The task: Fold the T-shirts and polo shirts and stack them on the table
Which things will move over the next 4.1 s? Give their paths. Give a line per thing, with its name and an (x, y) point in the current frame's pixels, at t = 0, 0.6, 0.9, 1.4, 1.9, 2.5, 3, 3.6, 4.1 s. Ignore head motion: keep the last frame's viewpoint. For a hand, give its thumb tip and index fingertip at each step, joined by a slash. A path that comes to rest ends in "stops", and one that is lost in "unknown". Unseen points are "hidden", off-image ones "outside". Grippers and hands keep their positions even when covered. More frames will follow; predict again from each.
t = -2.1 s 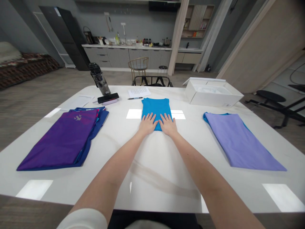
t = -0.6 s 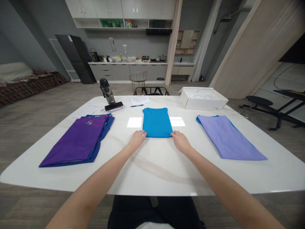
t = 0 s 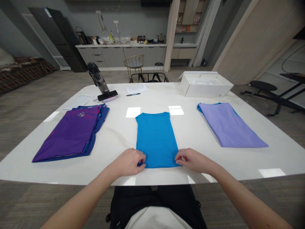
plain bright blue T-shirt: (156, 137) (157, 138) (157, 139) (160, 130) outside (261, 156) (240, 122) (230, 130) (230, 124)
left hand: (143, 162)/(142, 164) (143, 119)/(139, 115) (143, 119)/(140, 119) (146, 106)/(148, 104) (247, 68)/(236, 68) (243, 133)/(238, 131) (222, 101)/(221, 98) (226, 120)/(223, 114) (239, 141)/(234, 130)
right hand: (178, 159)/(176, 162) (165, 119)/(168, 113) (165, 118)/(167, 117) (180, 110)/(180, 109) outside outside/(304, 138) (258, 98)/(258, 97) (224, 115)/(221, 111) (238, 135)/(237, 127)

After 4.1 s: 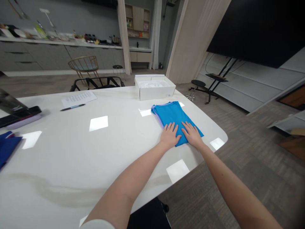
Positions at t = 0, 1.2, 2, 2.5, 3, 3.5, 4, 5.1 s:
purple jersey with pink striped sleeve: hidden outside outside (20, 155) (119, 128) (118, 129) (109, 140) (106, 152)
left hand: (182, 136)/(178, 126) outside outside (34, 159)/(23, 147) (124, 130)/(129, 121) (121, 142)/(124, 133) (98, 143)/(97, 139) (94, 134)/(96, 131)
right hand: (182, 129)/(181, 122) outside/(0, 170) outside (70, 141)/(75, 143) (131, 149)/(134, 151) (127, 142)/(124, 140) (84, 176)/(76, 181) (108, 126)/(110, 126)

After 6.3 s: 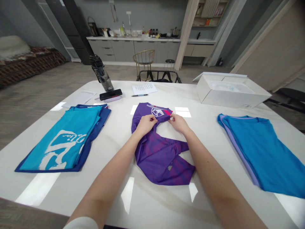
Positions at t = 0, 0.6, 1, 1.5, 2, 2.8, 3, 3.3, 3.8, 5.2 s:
purple jersey with pink striped sleeve: (158, 146) (161, 140) (161, 142) (160, 142) (160, 141) (167, 133) (167, 132) (168, 133) (166, 132) (168, 128)
right hand: (169, 120)/(168, 118) (189, 116)/(188, 116) (161, 123)/(159, 118) (152, 113)/(159, 115) (158, 112)/(158, 111) (220, 124)/(218, 121) (225, 126)/(222, 123) (206, 120)/(206, 117) (173, 113)/(175, 108) (181, 141)/(183, 141)

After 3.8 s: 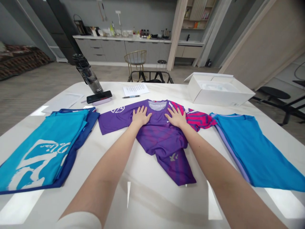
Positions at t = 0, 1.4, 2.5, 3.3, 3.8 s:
purple jersey with pink striped sleeve: (160, 134) (159, 129) (157, 153) (159, 152) (160, 155)
left hand: (151, 113)/(146, 107) (165, 137)/(166, 138) (130, 192)/(133, 185) (143, 209)/(140, 199) (142, 212)/(138, 191)
right hand: (165, 114)/(168, 108) (174, 143)/(176, 143) (187, 194)/(184, 185) (194, 204)/(190, 193) (198, 205)/(203, 193)

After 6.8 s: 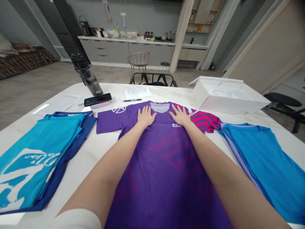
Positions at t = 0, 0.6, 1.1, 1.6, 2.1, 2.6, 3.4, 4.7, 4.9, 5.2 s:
left hand: (156, 112)/(151, 107) (154, 107)/(151, 102) (165, 133)/(163, 124) (165, 163)/(162, 146) (163, 190)/(159, 166) (164, 225)/(163, 191) outside (187, 111)/(188, 109) (185, 111)/(186, 108) (189, 113)/(188, 109)
right hand: (170, 111)/(173, 106) (171, 107)/(174, 101) (167, 129)/(169, 120) (168, 157)/(172, 142) (173, 188)/(176, 165) (172, 224)/(171, 191) outside (210, 117)/(213, 118) (214, 115)/(215, 116) (224, 119)/(230, 122)

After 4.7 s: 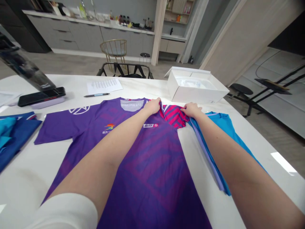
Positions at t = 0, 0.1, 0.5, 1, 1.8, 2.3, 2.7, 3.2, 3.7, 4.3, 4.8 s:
purple jersey with pink striped sleeve: (141, 156) (141, 156) (138, 156) (133, 171) (132, 163) (130, 164) (129, 163) (125, 166) (124, 171) (118, 173) (107, 196)
left hand: (158, 104)/(160, 101) (157, 104)/(158, 101) (160, 105)/(160, 101) (129, 97)/(142, 104) (124, 125)/(120, 112) (119, 117)/(121, 116) (109, 105)/(114, 106) (110, 116)/(116, 111) (138, 148)/(145, 142) (166, 198)/(168, 190) (159, 227)/(165, 223)
right hand: (181, 108)/(184, 109) (184, 106)/(186, 107) (190, 110)/(195, 112) (126, 90)/(132, 99) (146, 104)/(146, 104) (147, 104)/(149, 104) (144, 93)/(145, 95) (135, 111)/(138, 107) (145, 160)/(146, 152) (189, 228)/(194, 223) outside

